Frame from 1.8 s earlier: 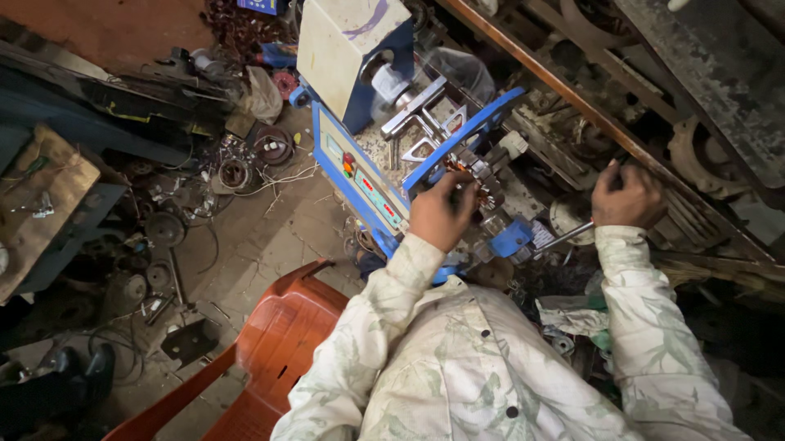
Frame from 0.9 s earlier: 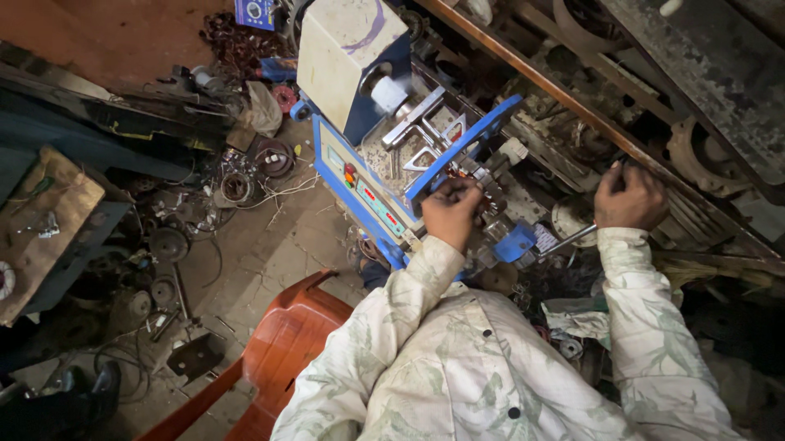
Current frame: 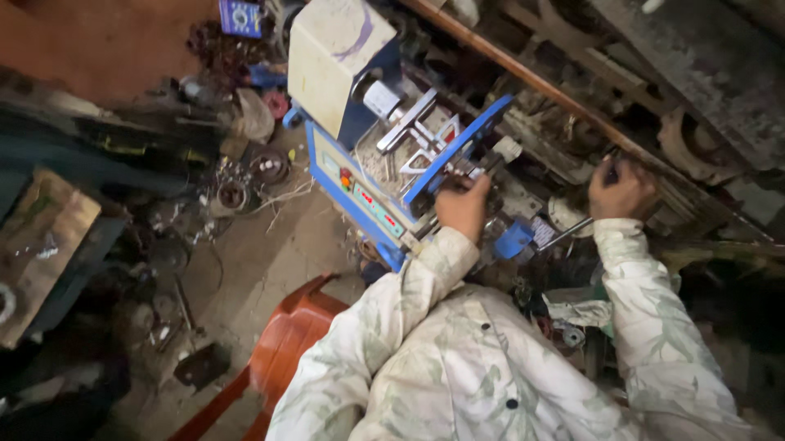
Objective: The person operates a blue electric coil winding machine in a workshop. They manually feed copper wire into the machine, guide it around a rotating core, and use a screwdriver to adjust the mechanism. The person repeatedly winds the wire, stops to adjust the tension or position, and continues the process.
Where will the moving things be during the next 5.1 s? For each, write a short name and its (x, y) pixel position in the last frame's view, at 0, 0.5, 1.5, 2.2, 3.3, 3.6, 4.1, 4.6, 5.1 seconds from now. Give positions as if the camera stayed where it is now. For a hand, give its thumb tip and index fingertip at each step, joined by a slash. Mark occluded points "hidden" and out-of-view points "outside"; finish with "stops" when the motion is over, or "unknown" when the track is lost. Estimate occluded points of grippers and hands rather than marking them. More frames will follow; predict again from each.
copper-wound stator core: (472, 184) (452, 189) (470, 197) (463, 194) stops
left hand: (484, 179)/(473, 189) (489, 179)/(474, 190) (468, 228)/(502, 194) (473, 234)/(494, 195) (479, 231)/(490, 190) (480, 227)/(485, 185) (476, 221)/(470, 179) (477, 226)/(478, 184) (478, 225)/(477, 184)

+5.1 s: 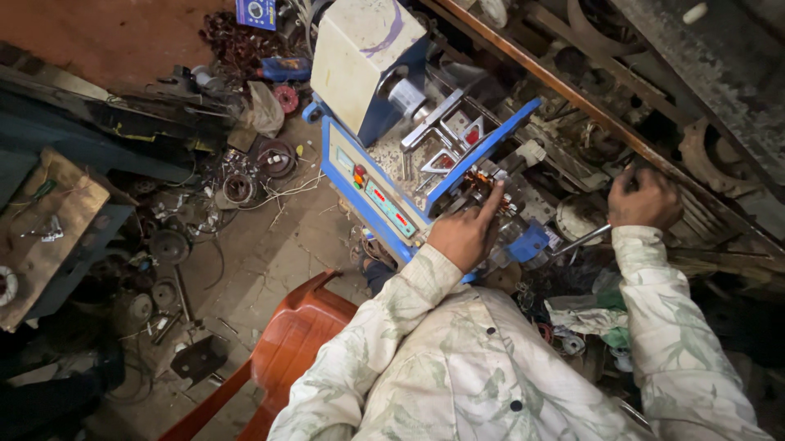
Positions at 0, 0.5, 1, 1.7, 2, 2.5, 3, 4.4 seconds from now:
metal lever with red handle: (607, 228) (604, 229) (612, 232) (612, 231) (610, 229) (610, 229) (611, 230) (643, 219)
left hand: (495, 224)/(498, 182) (492, 228)/(494, 189) (464, 254)/(468, 232) (446, 262)/(454, 247) (445, 261)/(453, 246) (425, 246)/(428, 227) (426, 208)/(406, 168) (441, 130)/(416, 92)
right hand: (631, 174)/(637, 184) (631, 173)/(639, 185) (643, 179)/(647, 182) (638, 180)/(642, 187) (638, 176)/(644, 188) (640, 176)/(644, 185) (643, 176)/(647, 183) (534, 164)/(504, 156)

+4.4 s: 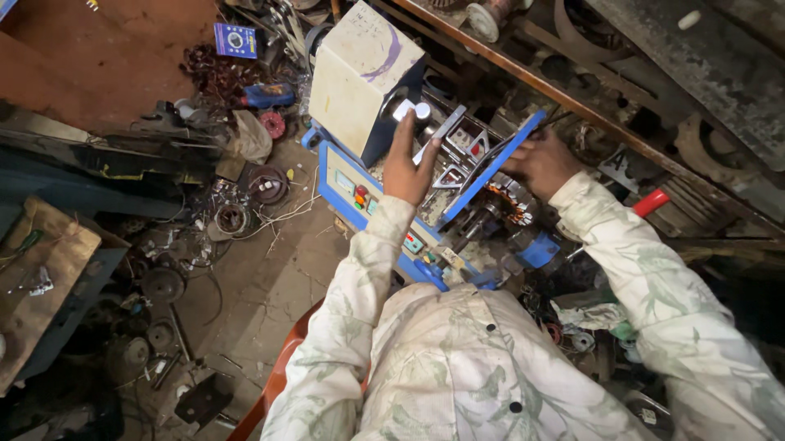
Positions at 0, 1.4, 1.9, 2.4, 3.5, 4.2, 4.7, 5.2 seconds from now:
metal lever with red handle: (638, 211) hidden hidden hidden (626, 237) (667, 235) stops
copper-wound stator core: (507, 202) (507, 202) (507, 202) (507, 202) (507, 202) (544, 172) (545, 176) (537, 182)
left hand: (438, 142)/(410, 108) (484, 159)/(488, 138) unknown
right hand: (527, 168)/(498, 162) (483, 127)/(481, 125) (439, 121)/(441, 125) unknown

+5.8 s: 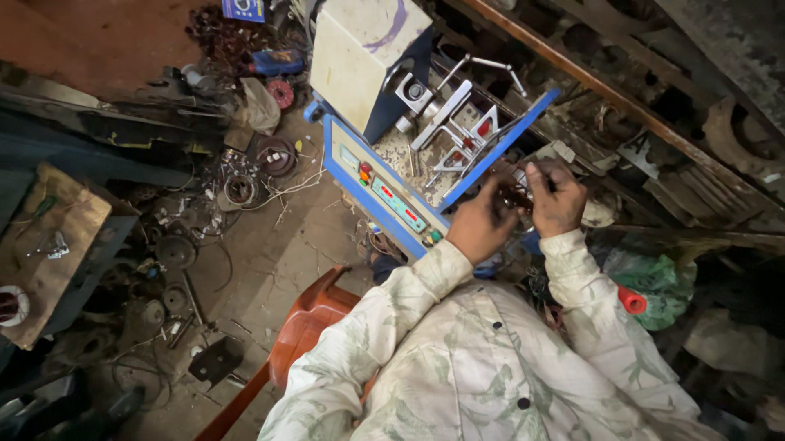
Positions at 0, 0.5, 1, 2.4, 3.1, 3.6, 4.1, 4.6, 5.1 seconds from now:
copper-wound stator core: (514, 196) (510, 189) (512, 187) (525, 199) (522, 192) (519, 190) (517, 183) (517, 186) (504, 176)
left hand: (518, 214)/(507, 178) (490, 222)/(512, 181) (490, 226)/(515, 186) (518, 190)/(505, 155) (516, 189)/(505, 152) (518, 188)/(504, 149) (519, 188)/(505, 148) (513, 186)/(500, 147) (467, 199)/(468, 177)
right hand: (532, 166)/(532, 166) (531, 164)/(532, 166) (535, 165)/(534, 164) (535, 171)/(537, 159) (537, 175)/(531, 165) (535, 188)/(523, 162) (531, 190)/(527, 163) (536, 192)/(558, 162) (523, 184)/(529, 162)

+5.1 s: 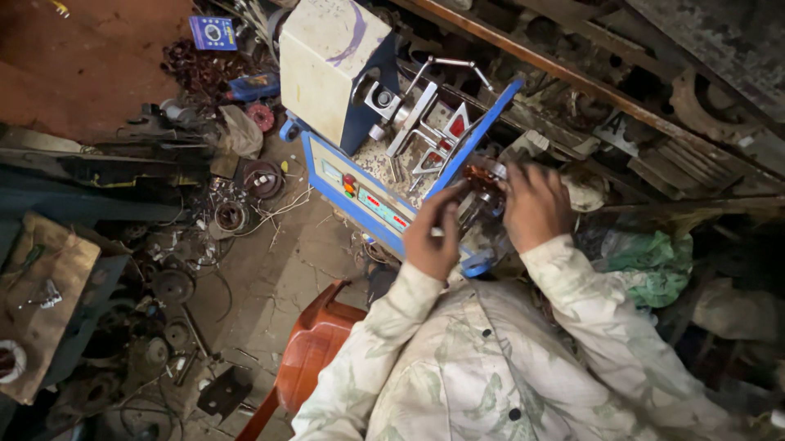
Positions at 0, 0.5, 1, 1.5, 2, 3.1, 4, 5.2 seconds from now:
metal lever with red handle: (590, 277) (590, 277) (590, 277) (590, 277) (590, 277) (590, 277) (590, 277) (620, 208)
copper-wound stator core: (488, 181) (496, 182) (490, 187) (483, 184) (496, 197) (495, 185) (498, 179) (515, 191)
left hand: (452, 209)/(450, 188) (415, 174)/(420, 174) (420, 169)/(425, 172) (423, 172)/(432, 166) (425, 173)/(434, 168) (430, 173)/(439, 166) (442, 173)/(445, 163) (407, 138)/(405, 140)
right hand: (507, 187)/(510, 165) (501, 192)/(523, 159) (495, 197)/(499, 172) (485, 187)/(483, 166) (521, 276)/(528, 252) (499, 182)/(502, 162) (504, 177)/(505, 156) (634, 163)/(637, 164)

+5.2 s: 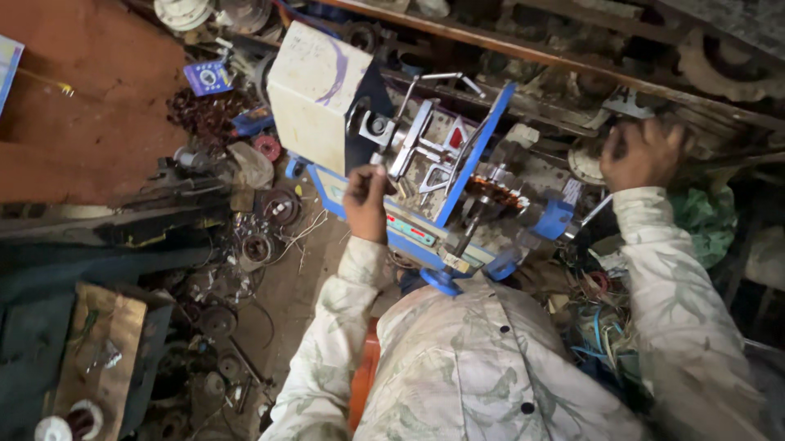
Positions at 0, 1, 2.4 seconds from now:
metal lever with red handle: (610, 198) (614, 202) (603, 229)
left hand: (383, 169)/(382, 171) (361, 144)/(357, 135) (399, 238)/(398, 236)
right hand: (621, 143)/(625, 143) (627, 144)/(632, 147) (626, 163)/(639, 160)

